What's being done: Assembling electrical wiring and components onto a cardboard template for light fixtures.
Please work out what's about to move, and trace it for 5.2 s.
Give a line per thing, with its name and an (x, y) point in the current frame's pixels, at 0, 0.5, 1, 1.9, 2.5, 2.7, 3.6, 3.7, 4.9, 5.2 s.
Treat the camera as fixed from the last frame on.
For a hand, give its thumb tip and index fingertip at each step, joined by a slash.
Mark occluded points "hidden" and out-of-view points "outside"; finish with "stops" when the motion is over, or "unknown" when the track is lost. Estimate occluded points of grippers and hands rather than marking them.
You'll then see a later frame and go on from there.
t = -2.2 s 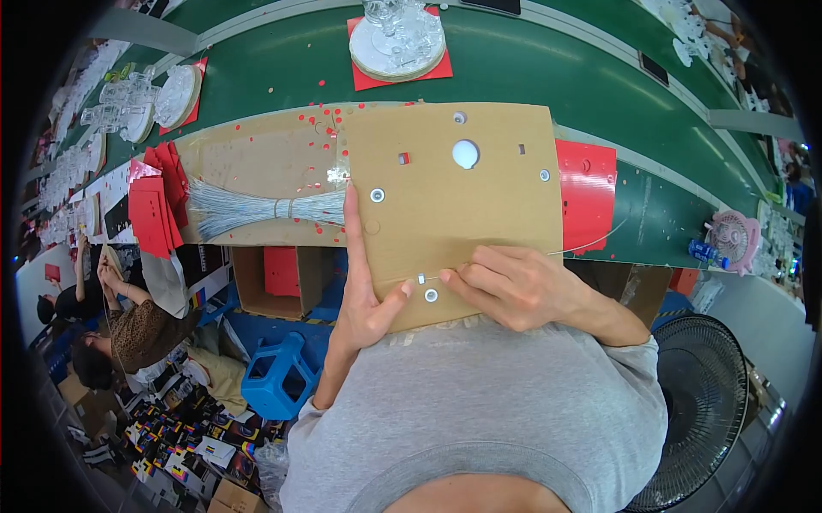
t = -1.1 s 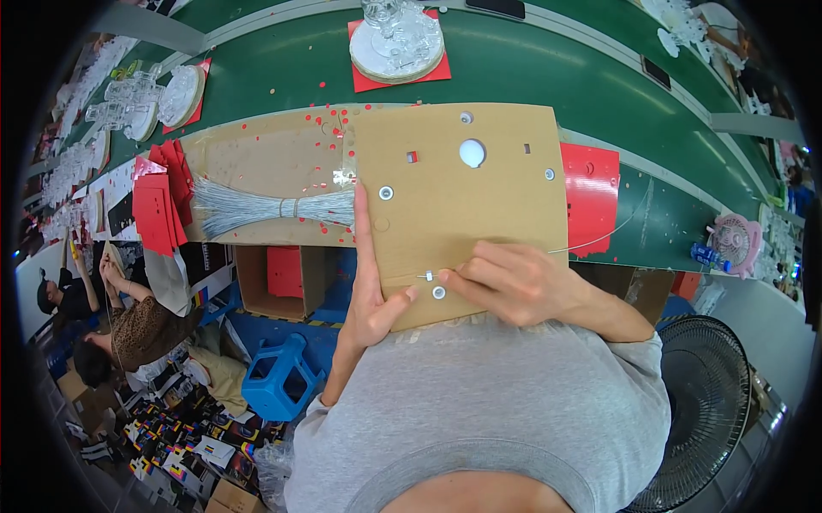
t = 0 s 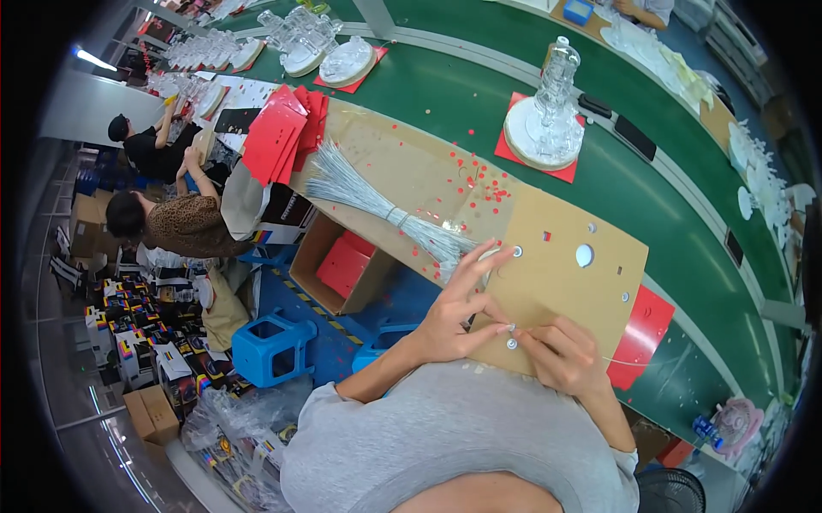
brown cardboard template with holes: (560, 280) (561, 284) (552, 282) (530, 309) (542, 305) (543, 308) (540, 301) (547, 306) (529, 306) (534, 315)
left hand: (501, 329)/(505, 315) (503, 318)/(500, 320) (494, 317)/(479, 319) (513, 279)/(496, 200) (555, 333)/(583, 291) (558, 316)/(590, 292) (555, 317)/(583, 297) (560, 317)/(586, 297) (538, 311)/(577, 282) (541, 315)/(580, 287)
right hand: (534, 351)/(521, 332) (543, 354)/(536, 336) (520, 364)/(508, 331) (694, 357)/(695, 329) (737, 273)/(747, 244) (687, 262)/(680, 236) (626, 311)/(621, 290) (628, 312)/(624, 292) (614, 309)/(607, 286) (610, 315)/(605, 291)

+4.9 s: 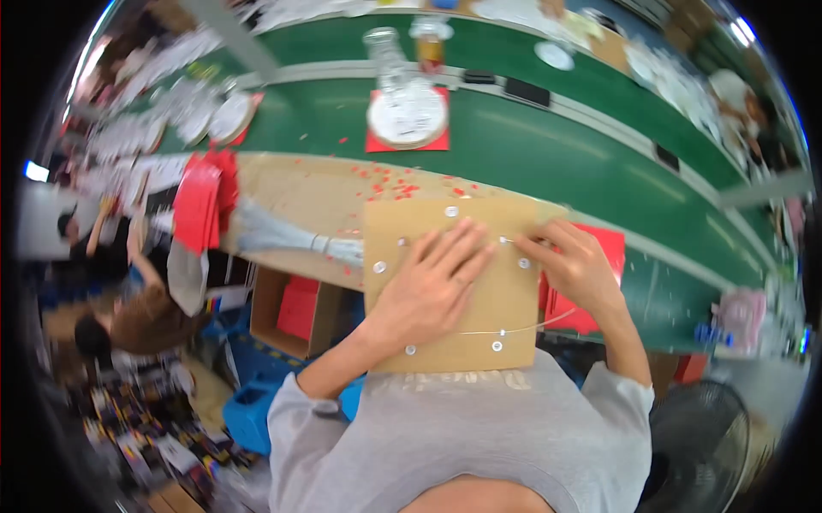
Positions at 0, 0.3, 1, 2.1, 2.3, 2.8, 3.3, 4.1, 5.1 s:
brown cardboard template with holes: (452, 285) (458, 291) (457, 294) (457, 298) (469, 296) (464, 289) (460, 288) (477, 284) (484, 280)
thin silver wire: (555, 319) (559, 325) (557, 332) (539, 321) (547, 319) (546, 316) (545, 312) (563, 328) (572, 288)
left hand: (464, 287)/(492, 246) (468, 290)/(496, 250) (466, 293)/(500, 252) (451, 295)/(485, 251) (457, 293)/(490, 249) (454, 288)/(488, 240) (448, 283)/(485, 242) (472, 293)/(508, 244) (500, 231)/(502, 231)
right hand: (546, 260)/(527, 240) (542, 267)/(526, 245) (539, 277)/(524, 247) (519, 260)/(526, 253) (525, 261)/(535, 257) (526, 262)/(534, 256) (518, 253)/(528, 251) (538, 269)/(540, 262) (520, 268)/(527, 261)

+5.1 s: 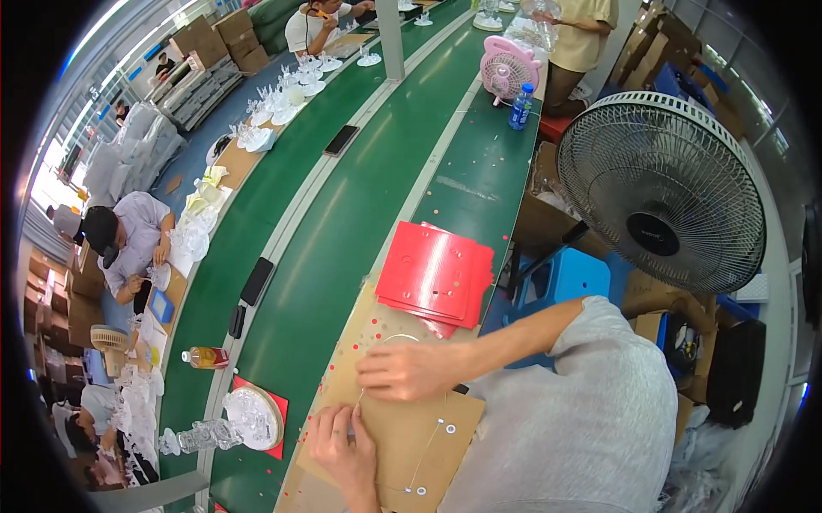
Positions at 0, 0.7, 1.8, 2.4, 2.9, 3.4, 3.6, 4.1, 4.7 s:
brown cardboard template with holes: (392, 433) (395, 441) (377, 459) (368, 468) (367, 467) (371, 462) (370, 461) (374, 458) (366, 445)
thin silver wire: (417, 341) (415, 388) (372, 429) (384, 441) (386, 445) (394, 437) (391, 435) (397, 428) (388, 394)
left hand: (350, 411)/(349, 412) (328, 460)/(332, 459) (337, 452)/(313, 435) (333, 463)/(298, 440) (333, 461)/(298, 438) (334, 460)/(299, 436) (338, 466)/(297, 436) (341, 464)/(296, 437) (316, 455)/(310, 445)
right hand: (389, 394)/(384, 387) (387, 419)/(372, 411) (332, 445)/(313, 452) (362, 446)/(331, 456) (358, 441)/(330, 458) (363, 435)/(334, 452) (360, 432)/(331, 450) (362, 433)/(334, 446) (414, 404)/(397, 382)

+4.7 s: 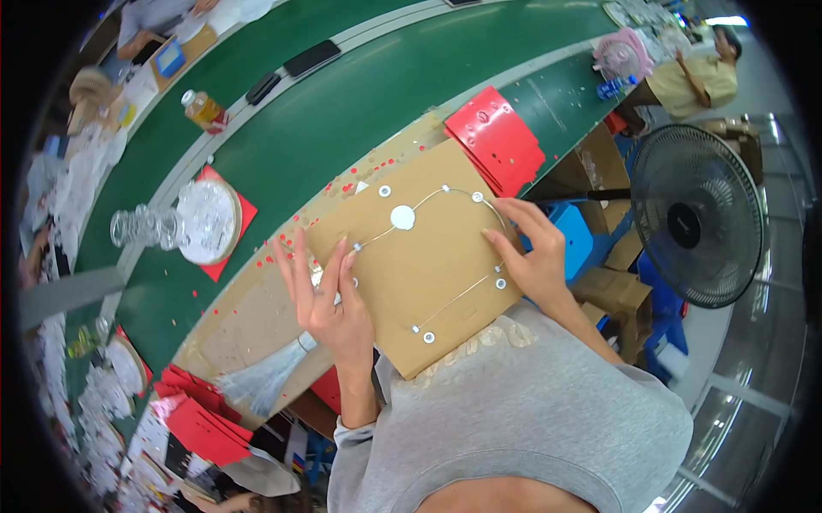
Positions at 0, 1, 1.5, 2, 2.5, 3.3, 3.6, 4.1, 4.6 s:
brown cardboard template with holes: (421, 256) (445, 245) (441, 239) (440, 249) (414, 255) (451, 277) (447, 269) stops
thin silver wire: (488, 205) (488, 206) (477, 199) (478, 210) (459, 231) (486, 312) stops
left hand: (340, 253)/(340, 237) (346, 240)/(349, 242) (355, 235)/(360, 237) (366, 257)/(361, 242) (349, 255)/(332, 238) (391, 241)/(390, 241) (395, 237)/(391, 236) (396, 232)/(400, 223) (395, 242)/(401, 233)
right hand: (489, 231)/(493, 200) (498, 253)/(499, 218) (498, 265)/(493, 231) (402, 255)/(365, 222) (390, 222)/(388, 171) (419, 211)/(415, 208) (423, 209)/(416, 206) (423, 214)/(418, 210) (418, 216)/(414, 213)

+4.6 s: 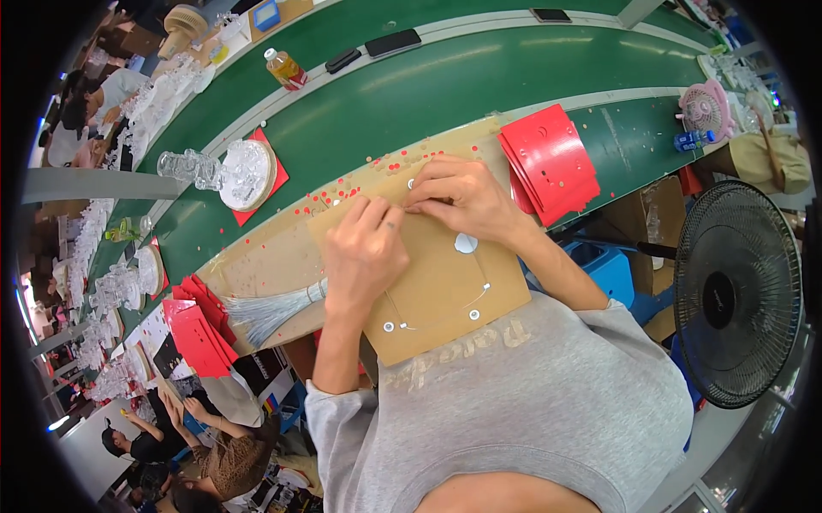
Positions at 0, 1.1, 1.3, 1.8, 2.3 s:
thin silver wire: (452, 314) (469, 297) (462, 293) (456, 296) (455, 299)
left hand: (388, 221)/(393, 214) (412, 217)/(405, 209) (410, 221)/(399, 214) (381, 216)/(387, 187) (382, 218)/(396, 189)
right hand: (417, 204)/(412, 199) (407, 204)/(410, 202) (406, 204)/(407, 201) (404, 216)/(405, 197) (417, 211)/(412, 203)

